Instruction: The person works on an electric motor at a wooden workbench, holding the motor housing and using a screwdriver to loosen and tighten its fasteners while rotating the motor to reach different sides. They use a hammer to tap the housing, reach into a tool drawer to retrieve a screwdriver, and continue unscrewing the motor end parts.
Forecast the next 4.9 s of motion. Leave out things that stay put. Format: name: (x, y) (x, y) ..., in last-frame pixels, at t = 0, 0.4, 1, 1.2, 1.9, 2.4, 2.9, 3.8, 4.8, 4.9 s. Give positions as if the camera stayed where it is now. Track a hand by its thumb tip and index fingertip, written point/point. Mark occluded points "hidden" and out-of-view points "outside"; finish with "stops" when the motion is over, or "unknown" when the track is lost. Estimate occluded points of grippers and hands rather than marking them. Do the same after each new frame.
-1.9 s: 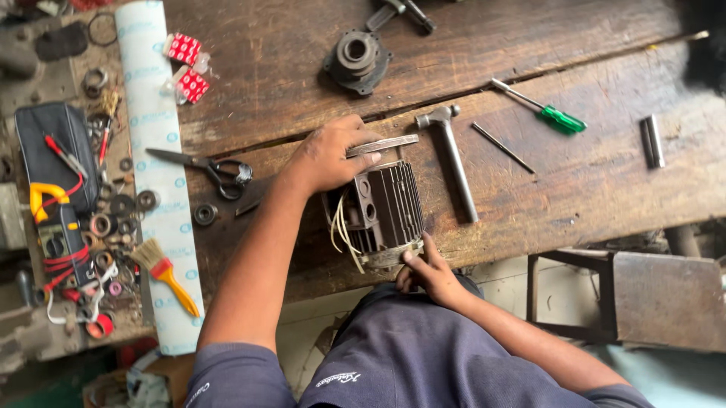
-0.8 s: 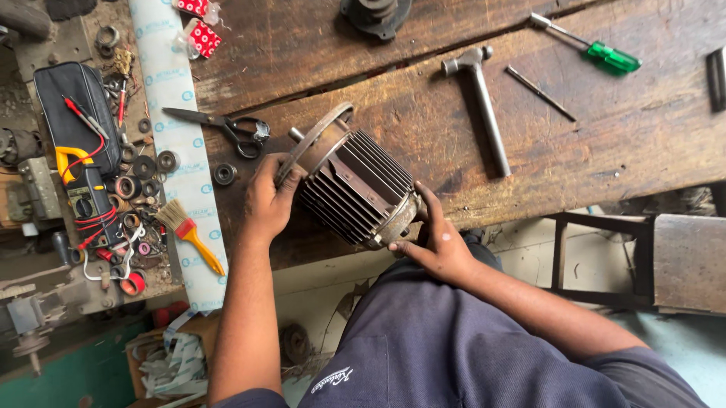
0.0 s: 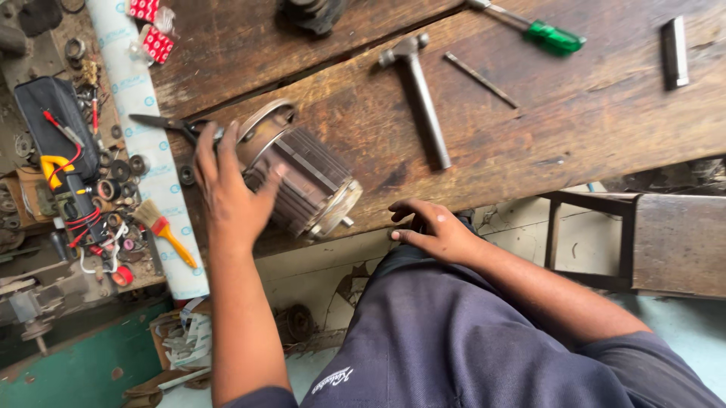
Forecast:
finned electric motor: (297, 177) (294, 172) (297, 174) (295, 173) (297, 176) (291, 175) (285, 180) stops
long thin metal bolt: (481, 79) (482, 81) (504, 104) (472, 137) (393, 219) (378, 227) (368, 238) (366, 238) (366, 233) (366, 230)
left hand: (290, 171)/(240, 129) (347, 219)/(298, 168) (286, 186)/(258, 161) (274, 176)/(249, 156) (353, 204)/(339, 167) (339, 205)/(336, 172) (330, 216)/(329, 180) stops
right hand: (398, 235)/(395, 206) (496, 129)/(506, 98) (504, 73)/(506, 65) (530, 173)/(526, 169) (421, 249)/(416, 234) (414, 260)/(407, 239) (396, 272)/(391, 251) (394, 275)/(390, 256) (395, 265)/(389, 243) (396, 262)/(389, 242)

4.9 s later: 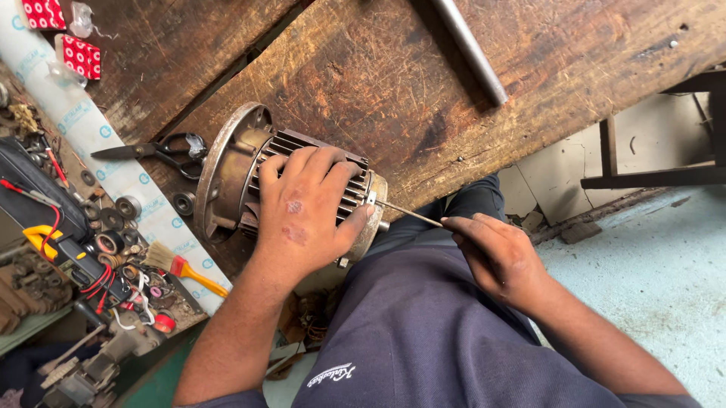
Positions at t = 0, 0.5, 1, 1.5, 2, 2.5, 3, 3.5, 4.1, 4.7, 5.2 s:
finned electric motor: (297, 188) (296, 180) (280, 195) (283, 193) (287, 179) (299, 162) (298, 179) (296, 181) (301, 188) (306, 182) (307, 181)
long thin metal bolt: (417, 216) (406, 223) (369, 233) (378, 214) (368, 200) (342, 158) (327, 192) (327, 191) (320, 189) (345, 155) hidden
left hand: (368, 209)/(354, 169) (365, 216)/(349, 170) (353, 239)/(326, 189) (351, 228)/(334, 174) (358, 213)/(343, 168) (309, 171)/(260, 121) (282, 194)/(258, 149) (283, 194)/(255, 144) (285, 189)/(228, 124) (234, 188)/(230, 181) (241, 167)/(232, 165)
right hand: (463, 242)/(448, 221) (449, 245)/(441, 228) (408, 254)/(403, 232) (414, 234)/(397, 206) (401, 208)/(390, 193) (410, 172)/(402, 159) (389, 203)/(389, 190) (390, 204)/(391, 188) (390, 205)/(387, 187) (401, 169)/(389, 149) (392, 192)/(388, 137)

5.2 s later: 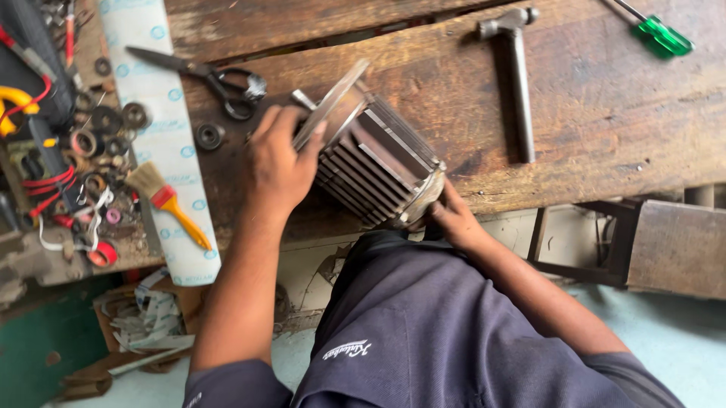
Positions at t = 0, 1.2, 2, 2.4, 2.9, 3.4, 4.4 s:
finned electric motor: (372, 159) (411, 205) (418, 214) (393, 210) (393, 215) (389, 219) (384, 218)
steel ball-peen hammer: (521, 84) (521, 84) (544, 107) (518, 234) (505, 240) (513, 240) (513, 234)
left hand: (322, 122)/(306, 118) (361, 225)/(330, 230) (365, 216)/(338, 164) (449, 128)/(460, 142) (459, 141)/(464, 170) (456, 144)/(459, 172) (453, 139)/(458, 146)
right hand: (424, 197)/(424, 155) (464, 176)/(450, 147) (533, 120)/(534, 91) (523, 230)/(509, 211) (508, 239)/(495, 222) (509, 236)/(498, 222) (514, 234)/(502, 217)

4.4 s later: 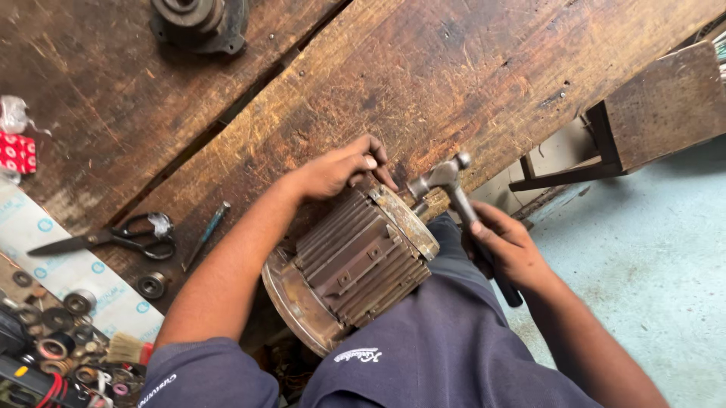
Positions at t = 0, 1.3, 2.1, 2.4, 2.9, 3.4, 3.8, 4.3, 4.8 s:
finned electric motor: (352, 263) (373, 274) (373, 275) (372, 277) (364, 275) (365, 281) stops
steel ball-peen hammer: (472, 224) (460, 118) stops
green-handled socket screwdriver: outside outside outside outside outside (473, 153) (460, 156) (459, 156) (465, 158)
left hand: (370, 161)/(381, 160) (351, 334)/(324, 326) (357, 338)/(328, 326) (354, 337)/(322, 325) (337, 327)/(308, 316) (340, 338)/(310, 329) (341, 341)/(315, 331) (344, 337)/(315, 328) (345, 335)/(317, 325)
right hand: (474, 222)/(458, 204) (411, 208)/(407, 199) (419, 206)/(417, 203) (413, 203)/(409, 200) outside (486, 156)/(458, 140) (486, 148)/(447, 146) (481, 144)/(447, 149) (479, 160)/(446, 139)

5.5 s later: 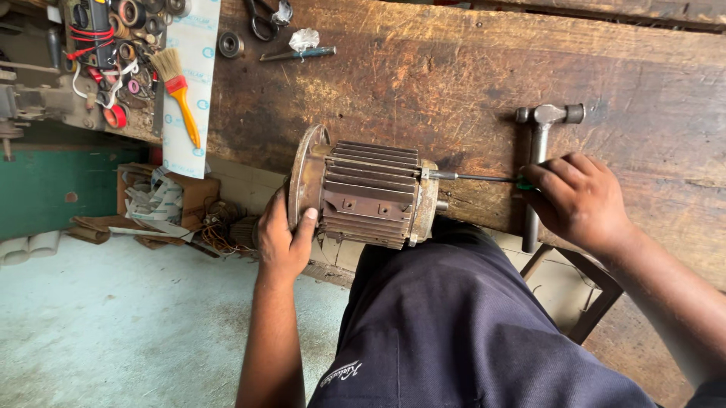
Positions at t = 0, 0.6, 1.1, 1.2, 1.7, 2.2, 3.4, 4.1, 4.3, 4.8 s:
green-handled socket screwdriver: (516, 180) (513, 188) (514, 188) (513, 184) (513, 184) (514, 187) (516, 195) (516, 187) stops
left hand: (315, 207)/(297, 181) (343, 191)/(297, 174) (339, 199)/(301, 184) (338, 198)/(302, 184) (318, 199)/(300, 195) (192, 107)/(248, 38) (278, 118)/(312, 65) (296, 146)/(319, 81) (311, 156)/(322, 84) (318, 158)/(326, 86)
right hand: (528, 195)/(528, 169) (524, 207)/(525, 183) (531, 210)/(529, 182) (538, 201)/(536, 177) (533, 206)/(530, 184) (531, 209)/(530, 184) (527, 217)/(530, 197) (528, 209)/(525, 188) (527, 214)/(529, 188) (520, 212)/(523, 190)

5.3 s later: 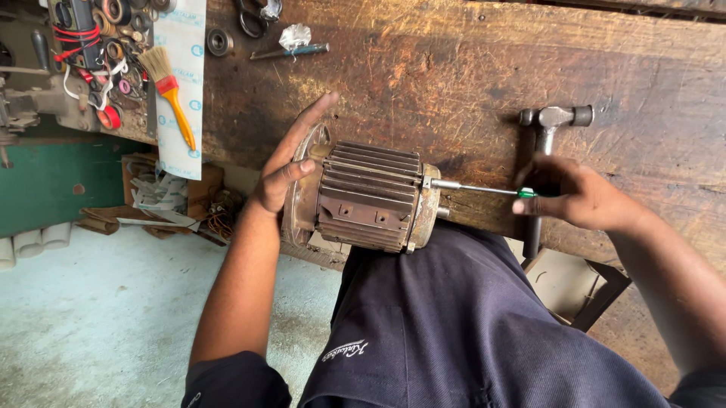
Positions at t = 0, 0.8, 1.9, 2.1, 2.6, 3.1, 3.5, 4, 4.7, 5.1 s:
steel ball-peen hammer: (540, 170) (540, 170) (540, 170) (540, 170) (540, 170) (540, 170) (540, 170) (540, 170) (503, 263) (473, 262)
green-handled socket screwdriver: (518, 194) (558, 206) (459, 216) (457, 218) (461, 225) (451, 242) (453, 247) (503, 155) (468, 148) (468, 148)
left hand: (307, 168)/(326, 98) (358, 103)/(405, 109) (438, 137)/(469, 167) (445, 144)/(463, 177) (457, 145)/(460, 192) (436, 170)/(441, 193) (433, 166)/(438, 191) (430, 159)/(437, 189) stops
right hand: (524, 203)/(520, 190) (548, 222)/(556, 205) (459, 216)/(466, 208) (459, 219)/(468, 214) (456, 236)/(467, 239) (431, 255)/(445, 260) (436, 264)/(449, 264) (497, 198)/(526, 189) (486, 285)/(484, 305) (461, 282)/(452, 301)

